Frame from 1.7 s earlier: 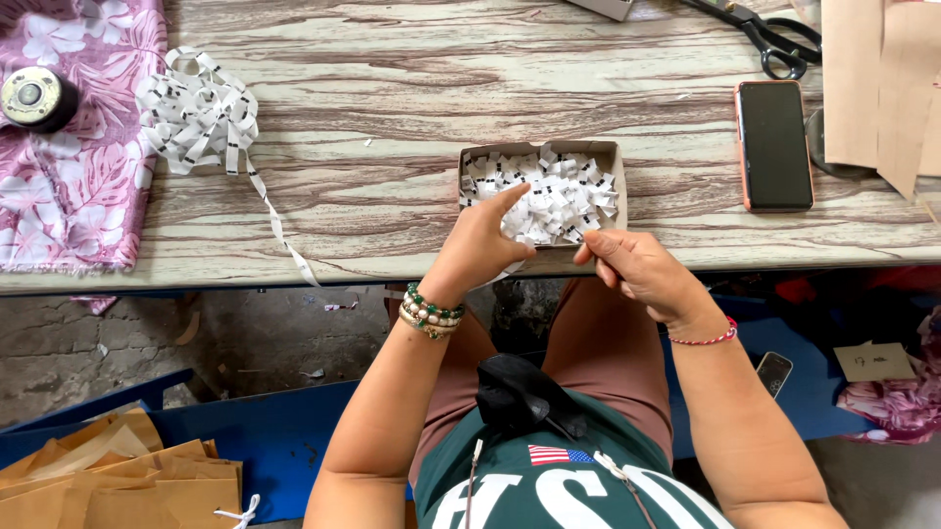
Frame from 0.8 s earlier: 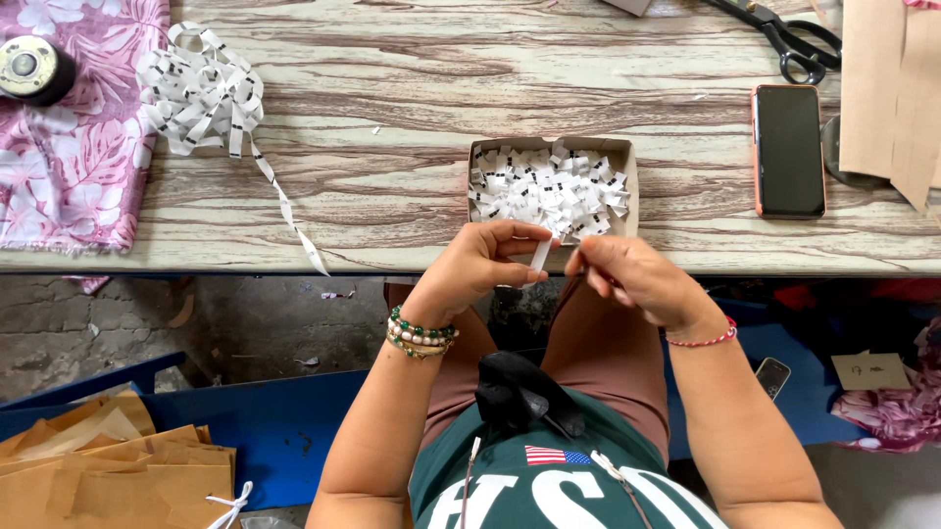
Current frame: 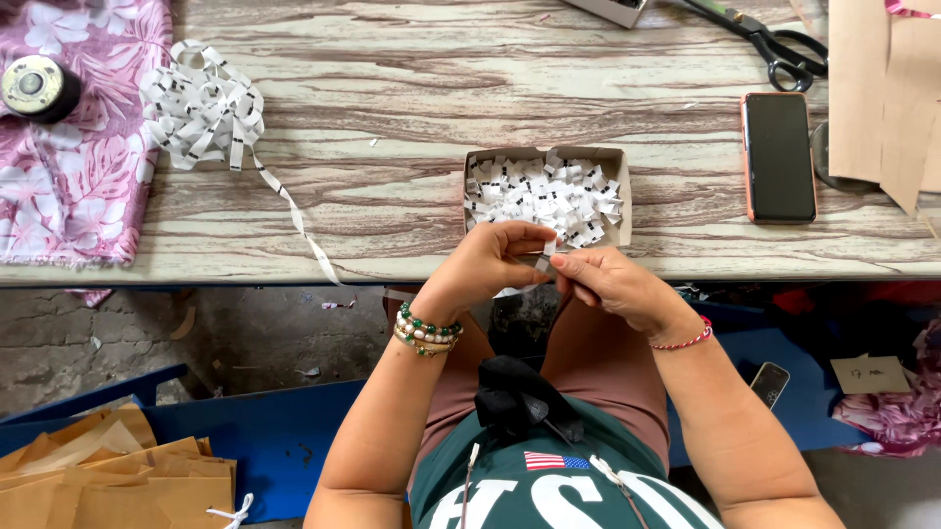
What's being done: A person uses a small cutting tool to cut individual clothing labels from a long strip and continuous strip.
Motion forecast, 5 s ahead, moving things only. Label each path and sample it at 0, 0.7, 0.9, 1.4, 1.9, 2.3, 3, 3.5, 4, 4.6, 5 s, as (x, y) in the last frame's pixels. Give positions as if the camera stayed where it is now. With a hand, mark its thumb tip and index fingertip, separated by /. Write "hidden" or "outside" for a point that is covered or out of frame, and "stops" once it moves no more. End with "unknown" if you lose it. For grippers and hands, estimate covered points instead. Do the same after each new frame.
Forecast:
small red thread snips: (563, 262) (572, 223) (582, 219) (574, 283) (565, 266) (584, 247) (574, 250) (562, 283) (570, 257) (566, 231) (576, 252)
left hand: (541, 278)/(557, 234) (542, 267)/(543, 203) (543, 277)/(553, 245) (540, 294)/(555, 246) (541, 290)/(557, 243) (526, 260)/(527, 189) (533, 284)/(546, 247) (534, 293)/(550, 252) (533, 254)/(542, 203) (543, 273)/(544, 210) (530, 284)/(545, 246)
right hand: (554, 254)/(560, 291) (546, 240)/(549, 242) (555, 233)/(558, 236) (556, 260)/(564, 301) (552, 257)/(556, 293) (575, 240)/(573, 271) (574, 232)/(565, 266) (543, 265)/(550, 302) (563, 245)/(562, 279) (539, 248)/(544, 250) (573, 233)/(567, 255)

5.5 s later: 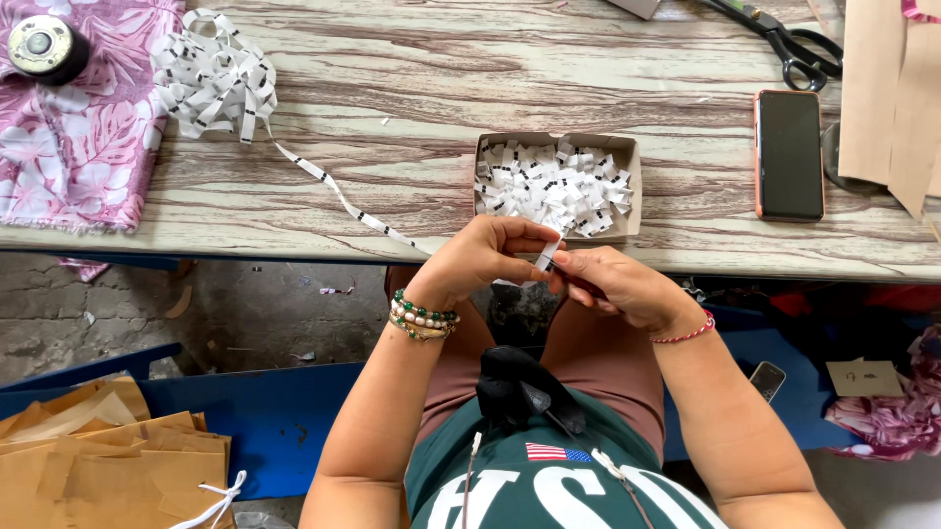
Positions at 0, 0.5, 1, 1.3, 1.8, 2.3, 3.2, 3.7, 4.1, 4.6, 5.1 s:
small red thread snips: (573, 278) (566, 266) (577, 274) (572, 274) (585, 270) (578, 262) (587, 214) (584, 258) (574, 265) (567, 250) (573, 221)
left hand: (543, 278)/(560, 237) (543, 275)/(561, 235) (543, 278)/(564, 232) (545, 278)/(564, 235) (550, 269)/(570, 224) (550, 271)/(571, 224) (555, 261)/(560, 204) (538, 268)/(554, 226) (538, 269)/(558, 224) (537, 262)/(557, 221) (529, 245)/(535, 184)
right hand: (555, 250)/(557, 289) (553, 248)/(556, 286) (559, 248)/(560, 284) (554, 250)/(559, 286) (568, 243)/(568, 279) (562, 242)/(567, 278) (559, 228)/(563, 231) (579, 232)/(569, 275) (556, 235)/(560, 275) (551, 231)/(557, 268) (576, 210)/(566, 240)

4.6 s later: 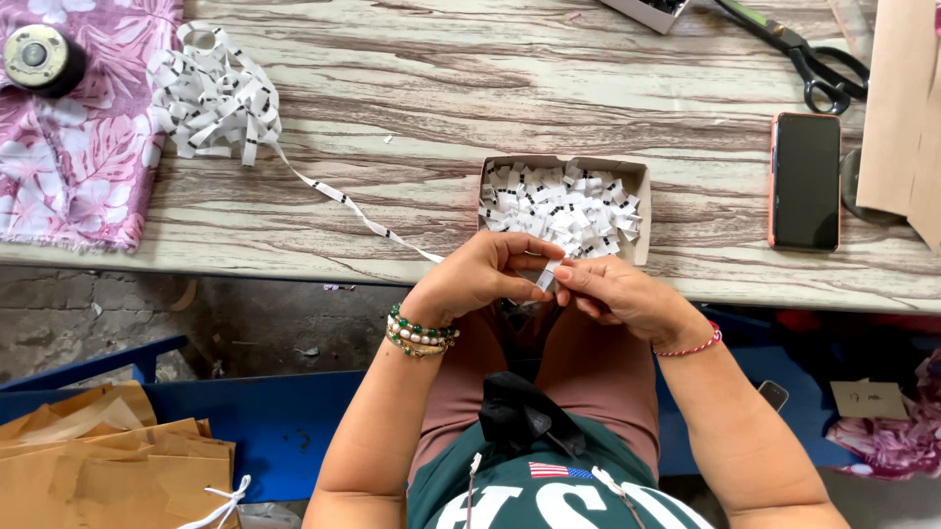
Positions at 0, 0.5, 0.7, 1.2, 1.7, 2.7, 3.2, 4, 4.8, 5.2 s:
long tangled white label strip: (216, 98) (215, 95) (216, 94) (214, 103) (216, 117) (226, 118) (230, 117) (244, 140) stops
small red thread snips: (573, 285) (581, 255) (593, 253) (576, 250) (581, 236) (568, 297) (567, 278) (592, 222) (575, 288) (567, 278)
left hand: (543, 299)/(564, 255) (535, 277)/(542, 211) (532, 283)/(533, 198) (535, 294)/(540, 224) (546, 301)/(559, 267) (541, 310)/(561, 265) (548, 293)/(563, 244) (545, 281)/(559, 245) (542, 296)/(563, 250) (540, 294)/(561, 250)
right hand: (558, 266)/(562, 302) (583, 244)/(573, 273) (586, 253)/(578, 269) (549, 263)/(553, 265) (554, 253)/(560, 257) (552, 275)/(560, 318) (562, 262)/(560, 301) (575, 229)/(575, 239) (558, 258)/(566, 296) (555, 261)/(559, 298)

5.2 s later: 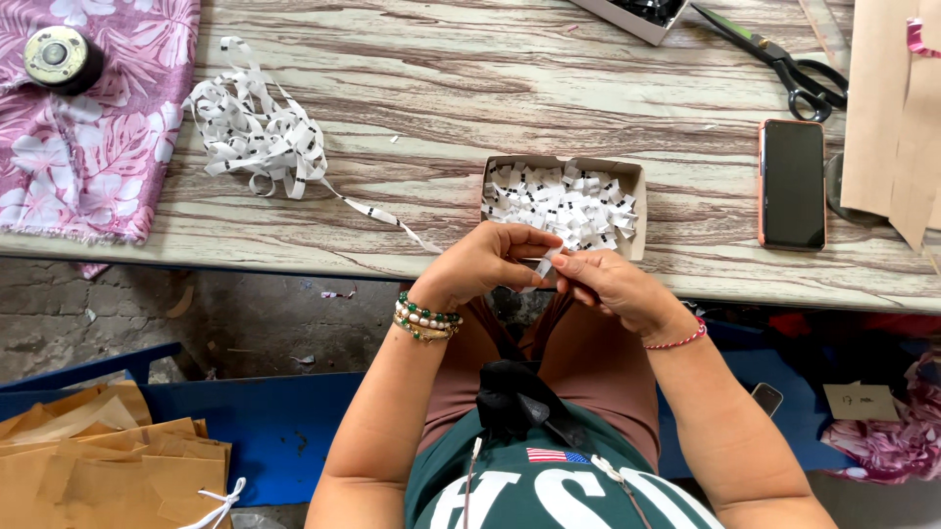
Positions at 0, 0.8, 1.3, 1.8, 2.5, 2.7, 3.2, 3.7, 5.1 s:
long tangled white label strip: (257, 131) (266, 125) (273, 134) (277, 139) (285, 143) (286, 145) (283, 146) (299, 157) (299, 162)
small red thread snips: (568, 272) (582, 257) (574, 235) (567, 281) (565, 290) (567, 288) (571, 265) (581, 233) (567, 288)
left hand: (541, 286)/(562, 244) (543, 273)/(549, 206) (540, 287)/(549, 245) (537, 294)/(552, 251) (542, 301)/(562, 263) (542, 298)/(564, 260) (541, 279)/(539, 196) (537, 284)/(555, 258) (533, 289)/(557, 247)
right hand: (556, 255)/(560, 291) (564, 262)/(568, 264) (547, 249)/(552, 254) (567, 262)/(561, 301) (551, 277)/(551, 314) (550, 275)/(552, 310) (563, 264)/(562, 281) (554, 246)/(560, 253) (556, 265)/(554, 300)

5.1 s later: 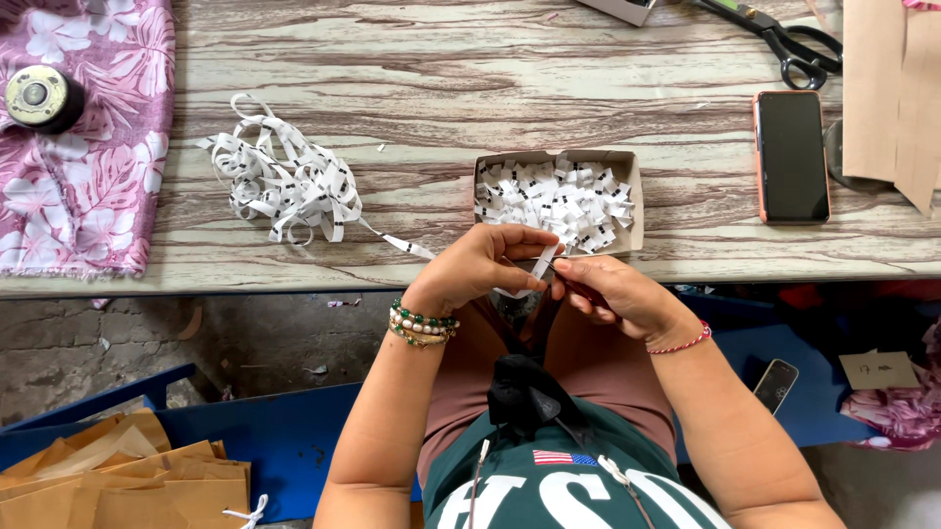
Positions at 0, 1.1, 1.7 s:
small red thread snips: (570, 281) (575, 265) (572, 235)
left hand: (537, 285)/(556, 240) (531, 271)/(546, 220) (533, 277)/(547, 216)
right hand: (557, 258)/(558, 294) (565, 246)/(563, 280) (544, 250)/(547, 254)

